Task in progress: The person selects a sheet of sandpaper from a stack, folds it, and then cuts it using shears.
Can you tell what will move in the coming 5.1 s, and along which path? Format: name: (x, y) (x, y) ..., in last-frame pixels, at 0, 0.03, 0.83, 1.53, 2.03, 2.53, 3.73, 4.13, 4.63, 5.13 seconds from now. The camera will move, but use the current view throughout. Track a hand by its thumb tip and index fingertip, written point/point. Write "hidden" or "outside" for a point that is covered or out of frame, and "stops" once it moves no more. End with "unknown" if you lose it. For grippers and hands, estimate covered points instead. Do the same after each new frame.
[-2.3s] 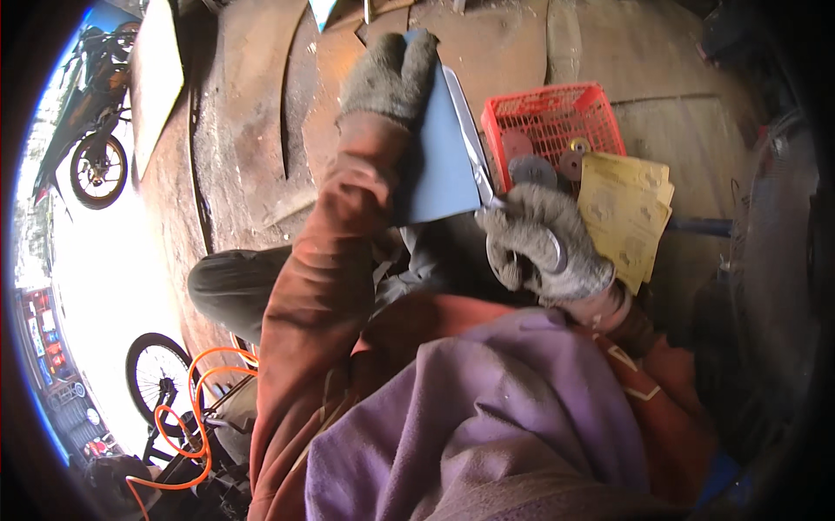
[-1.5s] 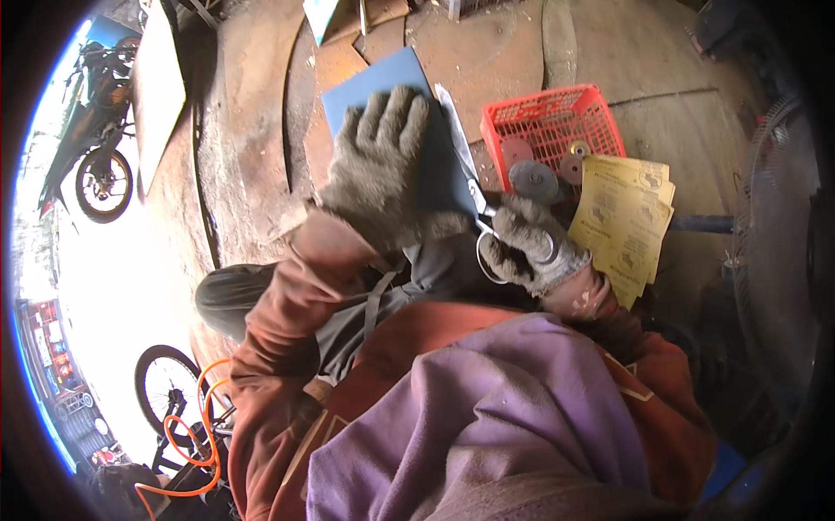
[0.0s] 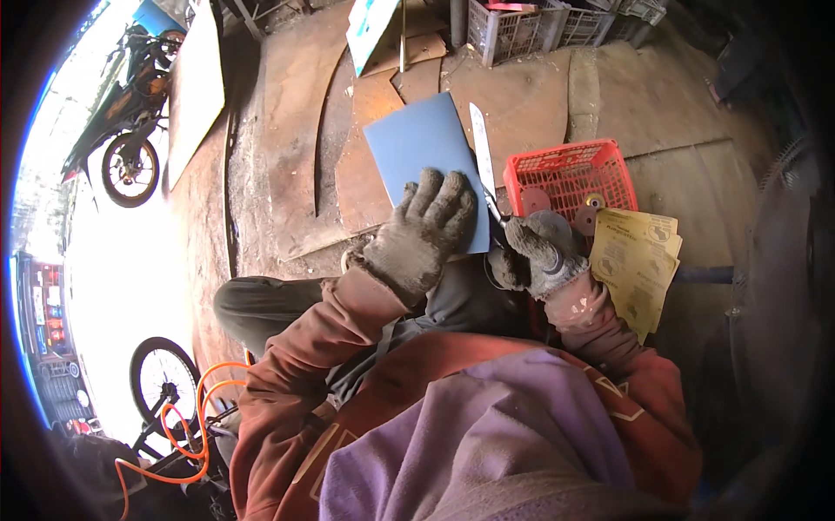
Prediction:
large metal shears: (491, 199) (490, 199) (491, 206) (486, 197) (494, 208) (491, 208) (480, 194) (483, 181) stops
blue sandpaper sheet with yellow back: (424, 163) (425, 163) (426, 171) (424, 169) (446, 199) (452, 209) (450, 210) (454, 210) (458, 212) (454, 218)
left hand: (446, 255)/(469, 192) (444, 261)/(467, 191) (446, 248)/(465, 201) (441, 261)/(466, 197) (464, 111)/(450, 90) (444, 110)/(446, 103) (442, 97)/(444, 110) (444, 97)/(442, 115) (445, 96)/(444, 121) (458, 102)/(454, 122)
right hand: (509, 233)/(517, 254) (509, 235)/(518, 252) (497, 238)/(508, 261) (495, 228)/(492, 240) (493, 258)/(502, 266) (503, 248)/(500, 264) (481, 251)/(474, 250) (492, 223)/(486, 228) (504, 190)/(499, 218) (491, 205)/(492, 234)

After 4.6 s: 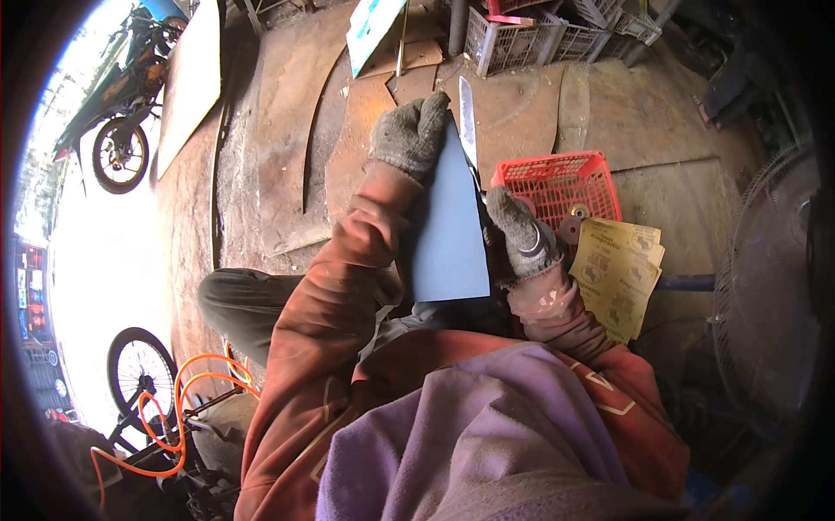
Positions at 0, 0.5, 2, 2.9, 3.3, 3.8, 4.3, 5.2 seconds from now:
large metal shears: (476, 176) (474, 175) (467, 234) (548, 233) hidden hidden hidden hidden
blue sandpaper sheet with yellow back: (447, 211) (443, 217) (425, 261) (387, 242) (444, 234) (453, 242) (454, 259) (450, 262)
left hand: (442, 98)/(438, 122) (454, 104)/(448, 124) (459, 164)/(440, 167) (325, 138)/(332, 158) (350, 178)/(358, 181) (372, 200)/(400, 195) (411, 223)/(427, 211) (378, 220)/(383, 217)
right hand: (495, 189)/(489, 216) (482, 201)/(482, 230) (480, 262)/(469, 283) (540, 255)/(538, 268) (533, 285)/(549, 267) (496, 283)/(498, 244) (495, 260)/(496, 248) (501, 306)/(504, 285)

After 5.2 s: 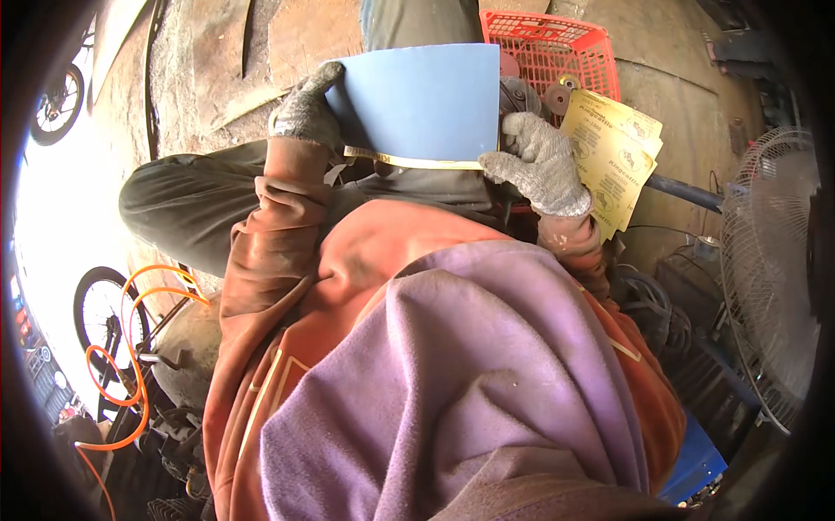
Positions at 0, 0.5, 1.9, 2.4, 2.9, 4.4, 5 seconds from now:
blue sandpaper sheet with yellow back: (420, 107) (428, 97) (464, 39) (392, 4) (347, 27) (287, 44) (300, 36)
left hand: (330, 62)/(337, 62) (336, 62)/(347, 61) (371, 76)/(380, 63) (323, 29)/(335, 12) (298, 40)/(323, 20) (225, 17)/outside (253, 15)/(260, 10)
right hand: (485, 162)/(489, 139) (492, 155)/(494, 120) (576, 51)/(564, 45) (480, 31)/outside (397, 87)/(362, 41) (302, 85)/(333, 61) (567, 106)/(558, 106)

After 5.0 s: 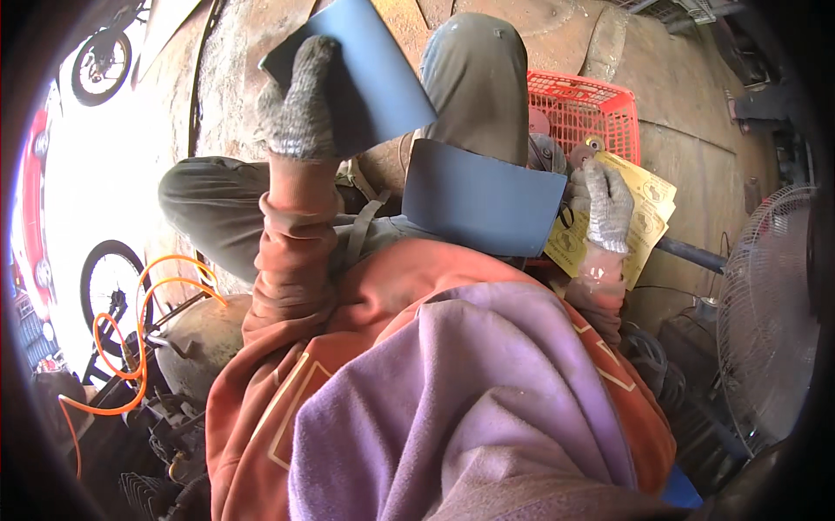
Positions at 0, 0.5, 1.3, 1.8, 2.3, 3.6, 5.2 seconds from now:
large metal shears: (562, 208) (562, 208) (562, 208) hidden hidden (462, 163) (436, 173)
blue sandpaper sheet with yellow back: (359, 76) (381, 67) (341, 60) (341, 63) (355, 59) (380, 55) (366, 66)
left hand: (320, 46)/(325, 42) (344, 35)/(349, 29) (308, 22)/(310, 18) (303, 31)/(319, 23) (305, 36)/(320, 37) (345, 17)/(350, 16) (349, 29)/(351, 26)
right hand: (589, 170)/(580, 169) (604, 148)/(606, 145) (586, 154)/(587, 149) (543, 206)/(552, 203) (586, 199)/(579, 210) (521, 222)/(445, 207) (435, 222)/(429, 228)

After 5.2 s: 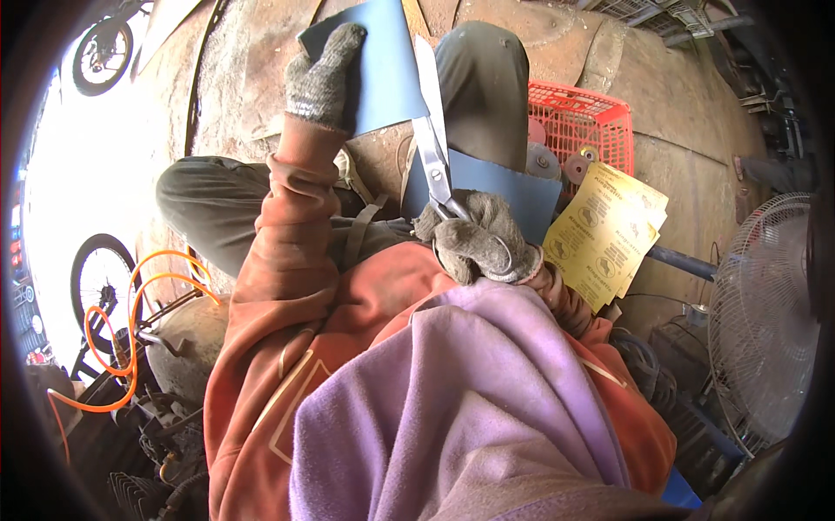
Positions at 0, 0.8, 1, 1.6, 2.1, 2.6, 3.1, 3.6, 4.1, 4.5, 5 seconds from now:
large metal shears: (437, 176) (469, 151) (463, 150) (465, 114) (444, 136) (456, 118) (451, 109) (453, 119) (466, 121) (472, 117) (484, 123)
blue sandpaper sheet with yellow back: (372, 68) (406, 89) (406, 89) (408, 90) (390, 96) (405, 111) (397, 115) (400, 117) (408, 125) (411, 135) (399, 126)
left hand: (358, 30)/(359, 27) (384, 52)/(381, 46) (393, 79)/(391, 53) (393, 62)/(396, 50) (383, 73)/(382, 56) (389, 83)/(394, 69) (384, 100)/(390, 76) (392, 82)/(398, 74) (404, 96)/(408, 85) (410, 103)/(419, 96) (389, 85)/(395, 73)
right hand: (435, 224)/(428, 230) (481, 182)/(437, 192) (485, 178)/(441, 177) (491, 160)/(455, 180) (458, 176)/(434, 193) (467, 173)/(440, 188) (476, 142)/(434, 145) (459, 160)/(442, 175) (506, 141)/(440, 119) (518, 124)/(445, 123) (525, 161)/(456, 169)

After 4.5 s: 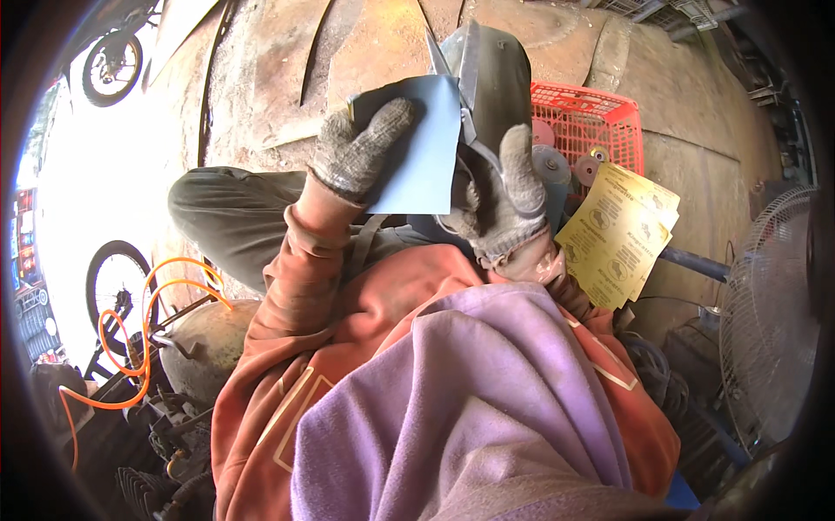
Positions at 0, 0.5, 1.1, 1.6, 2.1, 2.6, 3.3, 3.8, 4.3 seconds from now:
large metal shears: (467, 124) (478, 129) (600, 177) hidden hidden hidden hidden hidden hidden
blue sandpaper sheet with yellow back: (411, 143) (398, 136) (382, 142) (371, 143) (412, 145) (419, 136) (333, 112) (339, 133) (371, 53)
small yellow-backed sandpaper piece: hidden hidden hidden hidden hidden (454, 134) (436, 107) (408, 115) (416, 120)
left hand: (407, 112)/(417, 104) (386, 96)/(392, 83) (362, 108)/(367, 100) (342, 123)/(351, 107) (401, 118)/(418, 87) (416, 111)/(400, 79) (326, 100)/(337, 92) (339, 89)/(374, 75) (411, 125)/(406, 92)
right hand: (514, 128)/(443, 131) (520, 166)/(453, 176) (584, 187)/(584, 196) (555, 215)/(558, 203) (473, 154)/(461, 126) (463, 138)/(463, 139) (494, 121)/(491, 124) (466, 117)/(468, 116) (436, 122)/(448, 95)

